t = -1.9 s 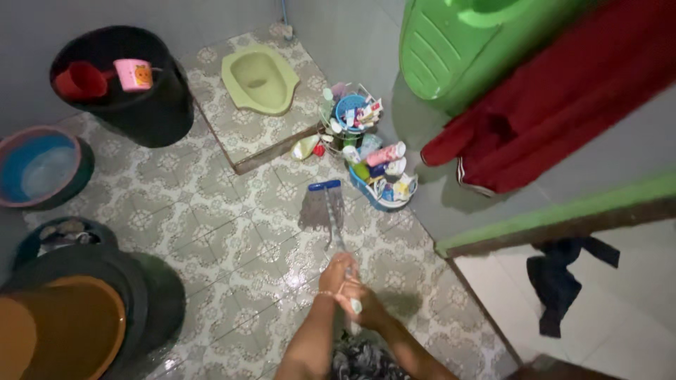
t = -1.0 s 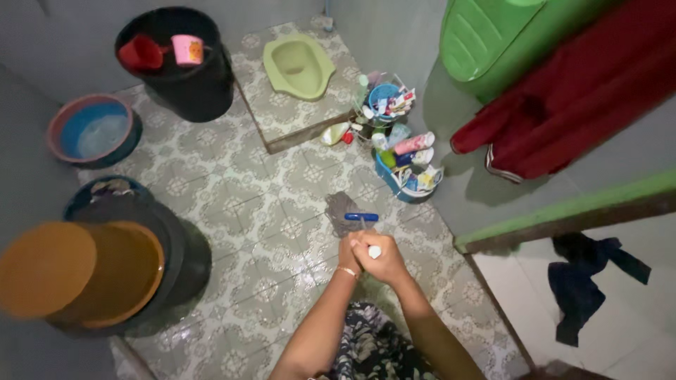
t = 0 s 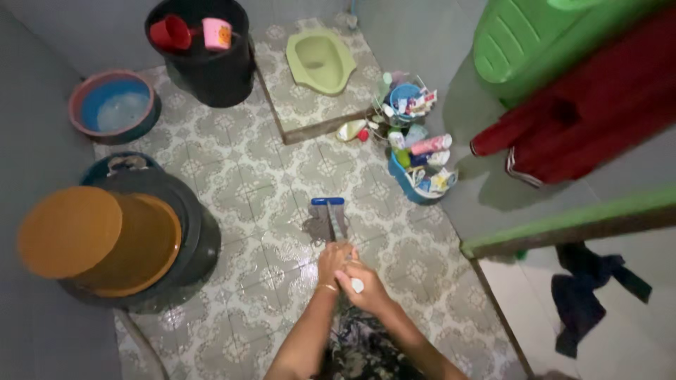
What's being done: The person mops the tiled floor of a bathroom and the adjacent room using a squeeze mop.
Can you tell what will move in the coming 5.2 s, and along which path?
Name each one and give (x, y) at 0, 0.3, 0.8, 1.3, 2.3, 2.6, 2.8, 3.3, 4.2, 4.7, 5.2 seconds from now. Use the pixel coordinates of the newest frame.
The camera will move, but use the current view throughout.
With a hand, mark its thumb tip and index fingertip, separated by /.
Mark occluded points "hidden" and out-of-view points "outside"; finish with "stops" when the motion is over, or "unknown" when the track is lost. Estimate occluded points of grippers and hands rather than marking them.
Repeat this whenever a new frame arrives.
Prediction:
string mop with blue clamp: (333, 223) (335, 177) (339, 122) (342, 126) (293, 177) (278, 234) (280, 255) (257, 243) (248, 109) (248, 94) (226, 57)
left hand: (356, 251)/(351, 251) (354, 219)/(351, 220) (363, 164)/(358, 161) (372, 158)/(369, 159) (326, 199)/(323, 200) (301, 252)/(300, 247) (309, 264)/(304, 258) (312, 247)/(307, 242) (283, 145)/(279, 134) (284, 122)/(281, 127) (259, 92)/(257, 93)
right hand: (339, 271)/(348, 278) (339, 228)/(343, 231) (354, 163)/(354, 164) (367, 158)/(370, 163) (309, 206)/(317, 215) (264, 256)/(273, 266) (261, 265)/(272, 280) (283, 267)/(288, 276) (268, 136)/(273, 141) (267, 122)/(266, 125) (233, 82)/(232, 84)

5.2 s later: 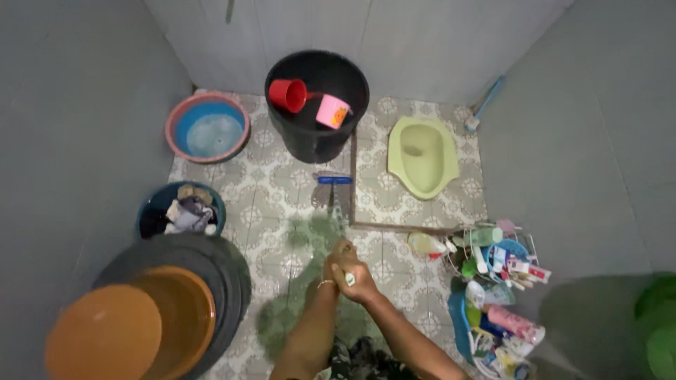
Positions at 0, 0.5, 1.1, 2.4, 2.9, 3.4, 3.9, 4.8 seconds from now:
string mop with blue clamp: (337, 209) (335, 171) (340, 257) (271, 232) (240, 154) (219, 147) (185, 179) (239, 376)
left hand: (355, 250)/(352, 247) (349, 204)/(349, 199) (375, 282)/(371, 282) (306, 272)/(304, 269) (274, 198)/(274, 186) (256, 185)/(255, 181) (235, 208)/(236, 208) (315, 332)/(313, 333)
right hand: (335, 267)/(332, 264) (333, 206)/(338, 215) (358, 296)/(359, 302) (285, 301)/(294, 304) (260, 195)/(257, 191) (233, 191)/(230, 185) (212, 219)/(210, 215) (285, 363)/(288, 362)

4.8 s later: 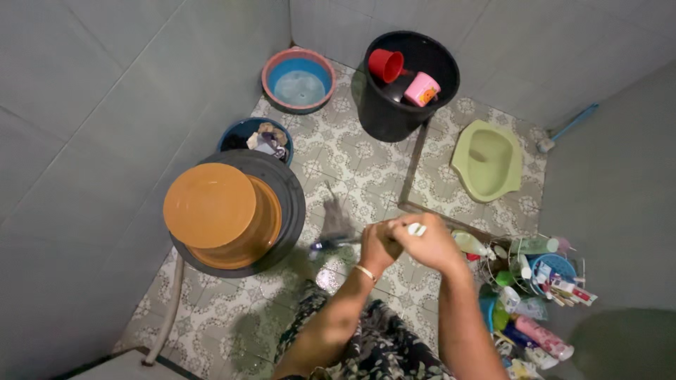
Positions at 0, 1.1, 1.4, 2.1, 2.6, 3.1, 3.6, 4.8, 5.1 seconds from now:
string mop with blue clamp: (340, 239) (362, 124) (364, 120) (334, 205) (318, 211) (303, 291) outside (389, 359) (427, 311)
left hand: (406, 229)/(402, 231) (364, 176)/(370, 167) (377, 162)/(369, 162) (378, 228)/(372, 233) (343, 249)/(341, 246) (332, 319)/(325, 324) outside outside/(383, 378) (414, 351)/(415, 339)
right hand: (395, 228)/(392, 233) (348, 159)/(349, 167) (358, 149)/(361, 160) (368, 242)/(371, 251) (328, 278)/(332, 282) (295, 371)/(305, 379) outside outside (399, 375)/outside

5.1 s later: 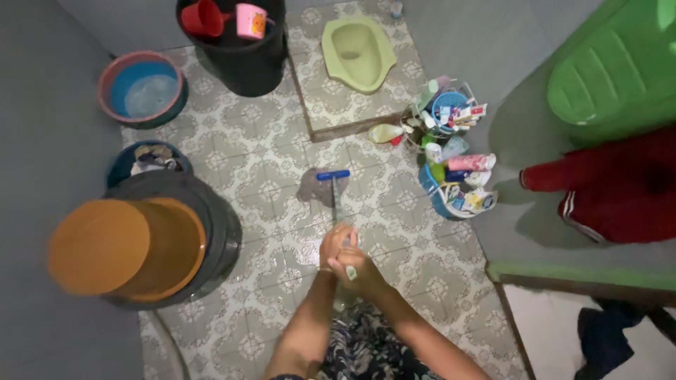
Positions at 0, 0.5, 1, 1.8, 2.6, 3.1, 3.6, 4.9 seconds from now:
string mop with blue clamp: (336, 201) (355, 145) (371, 203) (402, 290) (426, 181) (448, 242) (451, 362) (521, 308)
left hand: (355, 239)/(350, 231) (369, 183)/(370, 176) (397, 234)/(395, 228) (457, 315)/(455, 305) (423, 225)/(424, 212) (444, 292)/(448, 278) outside (508, 318)/(501, 318)
right hand: (331, 262)/(341, 268) (363, 184)/(370, 192) (390, 244)/(399, 257) (459, 333)/(460, 348) (433, 232)/(434, 238) (446, 309)/(451, 318) outside (509, 348)/(511, 362)

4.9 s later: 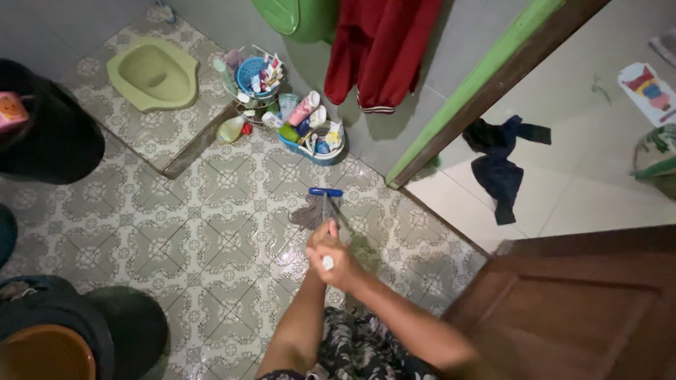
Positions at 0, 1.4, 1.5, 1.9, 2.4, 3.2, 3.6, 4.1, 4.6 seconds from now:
string mop with blue clamp: (325, 210) (371, 188) (369, 187) (382, 218) (380, 289) (435, 231) (447, 255) (445, 352) (437, 294)
left hand: (334, 223)/(335, 226) (371, 224)/(364, 227) (370, 223)/(363, 224) (379, 266)/(377, 262) (384, 317)/(385, 318) (421, 262)/(416, 265) (431, 279)/(429, 277) outside (435, 323)/(429, 323)
right hand: (309, 252)/(320, 261) (345, 237)/(353, 247) (345, 233)/(350, 241) (359, 270)/(364, 284) (354, 335)/(365, 352) (404, 276)/(412, 288) (418, 291)/(417, 298) (395, 370)/outside (417, 353)/(423, 367)

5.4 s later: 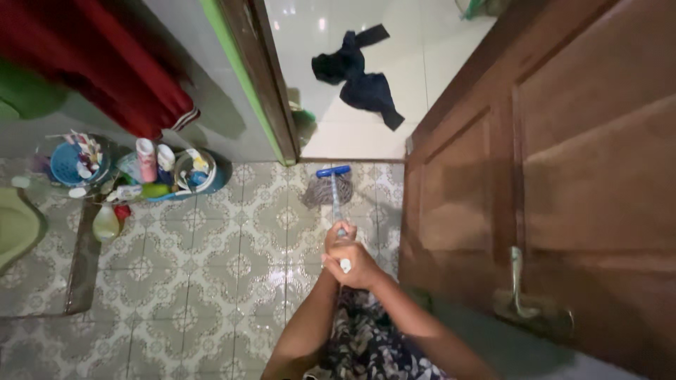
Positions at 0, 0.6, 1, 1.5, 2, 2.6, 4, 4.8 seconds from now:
string mop with blue clamp: (336, 197) (366, 251) (386, 205) (399, 180) (339, 229) (198, 340) outside outside
left hand: (354, 227)/(349, 232) (385, 273)/(380, 273) (391, 234)/(386, 238) (415, 208)/(408, 209) (386, 245)/(379, 250) (251, 328)/(250, 332) outside (302, 323)/(302, 324)
right hand: (324, 258)/(338, 265) (354, 298)/(359, 307) (364, 257)/(372, 266) (397, 223)/(407, 232) (372, 281)/(387, 287) outside outside outside

